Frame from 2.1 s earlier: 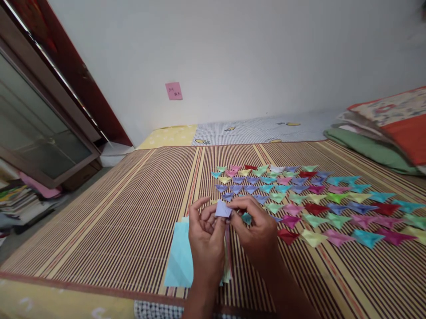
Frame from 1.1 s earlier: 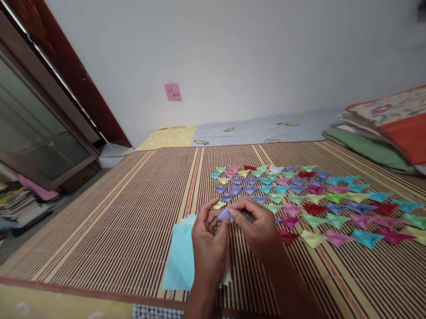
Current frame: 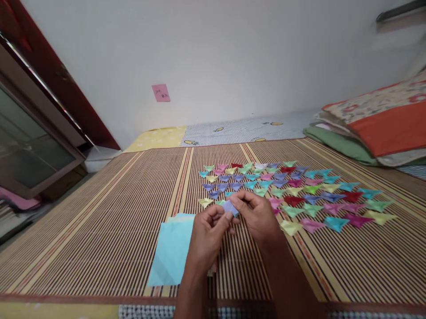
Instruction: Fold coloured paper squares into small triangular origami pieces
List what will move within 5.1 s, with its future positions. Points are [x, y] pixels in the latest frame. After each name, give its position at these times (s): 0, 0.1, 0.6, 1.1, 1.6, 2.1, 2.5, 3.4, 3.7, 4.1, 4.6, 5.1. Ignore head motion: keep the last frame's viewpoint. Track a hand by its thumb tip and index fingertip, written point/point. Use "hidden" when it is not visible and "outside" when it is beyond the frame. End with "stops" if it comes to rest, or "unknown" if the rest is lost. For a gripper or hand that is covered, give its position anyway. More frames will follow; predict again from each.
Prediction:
lavender origami paper: [230, 208] [229, 211] [226, 216] [217, 213] [211, 206] [213, 210] [212, 206] [209, 205] [209, 206] [209, 206] stops
left hand: [235, 212]/[232, 220] [235, 212]/[231, 222] [229, 211]/[224, 220] [218, 208]/[215, 222] [207, 202]/[201, 204] [211, 213]/[210, 205] [210, 211]/[211, 207] [209, 206]/[207, 207] [209, 207]/[206, 208] [211, 206]/[203, 205] [208, 205]/[207, 213] [211, 207]/[210, 215]
right hand: [230, 198]/[231, 204] [230, 199]/[230, 205] [224, 204]/[224, 209] [218, 210]/[215, 208] [216, 211]/[214, 207] [218, 214]/[216, 206] [217, 210]/[215, 210] [214, 205]/[215, 209] [215, 205]/[215, 210] [215, 204]/[216, 204] [210, 205]/[214, 214] [213, 209]/[216, 217]

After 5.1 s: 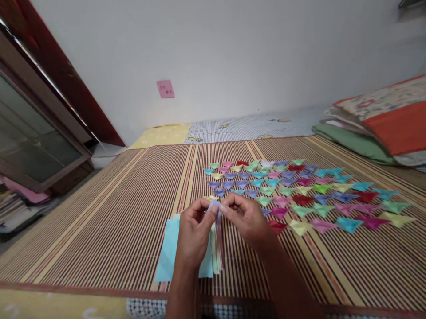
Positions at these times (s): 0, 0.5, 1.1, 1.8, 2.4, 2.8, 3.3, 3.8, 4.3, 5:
left hand: [219, 204]/[218, 212] [218, 204]/[214, 208] [219, 204]/[216, 210] [219, 206]/[219, 201] [216, 204]/[214, 201] [216, 205]/[216, 202] [213, 203]/[216, 203] [217, 204]/[213, 201] [212, 203]/[208, 204] [217, 206]/[212, 209]
right hand: [221, 206]/[224, 214] [217, 209]/[223, 212] [224, 211]/[231, 219] [227, 204]/[223, 211] [220, 205]/[214, 205] [220, 204]/[219, 210] [220, 203]/[220, 209] [223, 205]/[224, 214] [216, 205]/[218, 212] [222, 204]/[224, 212]

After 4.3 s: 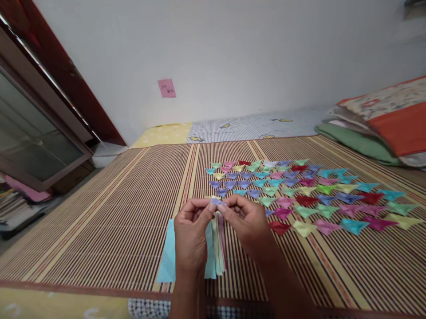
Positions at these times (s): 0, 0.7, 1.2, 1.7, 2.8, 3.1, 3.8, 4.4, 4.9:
left hand: [216, 203]/[211, 204] [220, 206]/[215, 209] [224, 207]/[222, 205] [225, 206]/[221, 210] [230, 208]/[225, 220] [225, 205]/[222, 220] [220, 208]/[216, 221] [220, 206]/[217, 217] [216, 206]/[213, 206]
right hand: [219, 205]/[221, 212] [226, 204]/[227, 212] [228, 204]/[228, 211] [227, 202]/[227, 210] [224, 205]/[228, 214] [224, 202]/[227, 213] [222, 202]/[225, 213] [221, 205]/[224, 217] [223, 211]/[225, 216]

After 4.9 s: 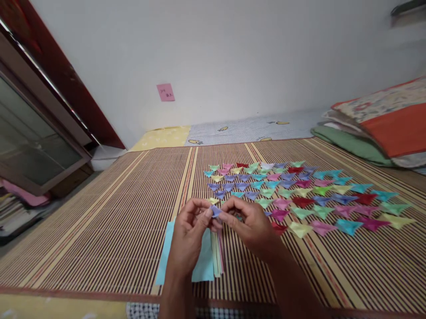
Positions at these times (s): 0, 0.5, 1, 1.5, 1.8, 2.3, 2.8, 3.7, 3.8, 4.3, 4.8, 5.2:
lavender origami paper: [216, 212] [215, 215] [222, 216] [225, 218] [226, 214] [221, 213] [220, 211] [231, 229] [232, 229] [229, 218] [224, 216] [225, 216]
left hand: [213, 208]/[211, 208] [222, 211]/[217, 215] [222, 210]/[223, 219] [226, 211]/[227, 221] [227, 206]/[224, 214] [227, 209]/[222, 211] [224, 209]/[223, 211] [231, 218]/[237, 217] [232, 219]/[238, 218] [227, 208]/[221, 212] [220, 209]/[221, 215] [221, 211]/[223, 216]
right hand: [220, 213]/[222, 218] [223, 212]/[223, 216] [226, 210]/[225, 213] [228, 208]/[230, 218] [230, 203]/[231, 212] [229, 204]/[230, 208] [231, 204]/[231, 210] [234, 213]/[232, 222] [236, 213]/[232, 221] [234, 208]/[234, 212] [230, 211]/[230, 218] [231, 211]/[231, 220]

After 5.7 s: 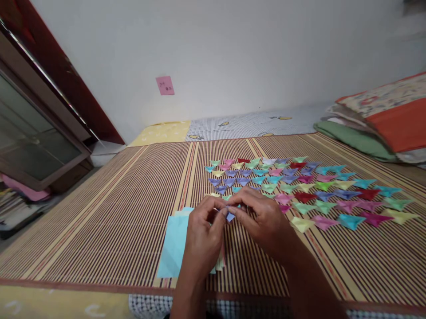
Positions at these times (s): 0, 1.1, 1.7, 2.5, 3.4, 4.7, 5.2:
lavender origami paper: [229, 214] [224, 202] [226, 203] [228, 202] [223, 210] [225, 208] [227, 211]
left hand: [228, 207]/[232, 216] [222, 205]/[229, 207] [220, 204]/[229, 204] [220, 204]/[229, 204] [224, 208]/[229, 205] [226, 205]/[227, 201] [223, 202]/[230, 204]
right hand: [231, 205]/[229, 211] [235, 201]/[234, 204] [237, 200]/[232, 201] [240, 198]/[235, 201] [233, 204]/[230, 208] [228, 208]/[229, 216] [235, 203]/[234, 215]

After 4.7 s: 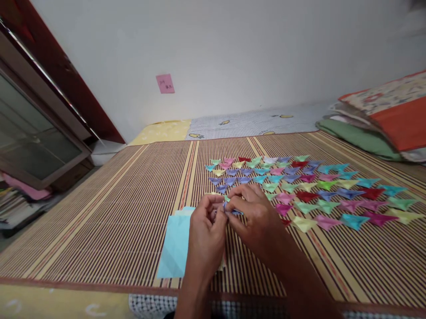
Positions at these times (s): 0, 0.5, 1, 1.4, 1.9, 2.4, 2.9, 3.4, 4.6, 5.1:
left hand: [226, 205]/[228, 201] [223, 201]/[231, 204] [226, 213]/[236, 215] [230, 212]/[232, 216] [226, 209]/[232, 214] [224, 208]/[231, 212] [223, 207]/[231, 213] [223, 207]/[230, 213] [222, 206]/[227, 211] [221, 211]/[226, 210]
right hand: [229, 208]/[229, 216] [236, 203]/[235, 215] [234, 206]/[234, 216] [234, 205]/[234, 217] [238, 202]/[240, 211] [240, 199]/[239, 209] [240, 200]/[235, 206] [242, 202]/[241, 207] [241, 202]/[238, 206] [238, 203]/[234, 207]

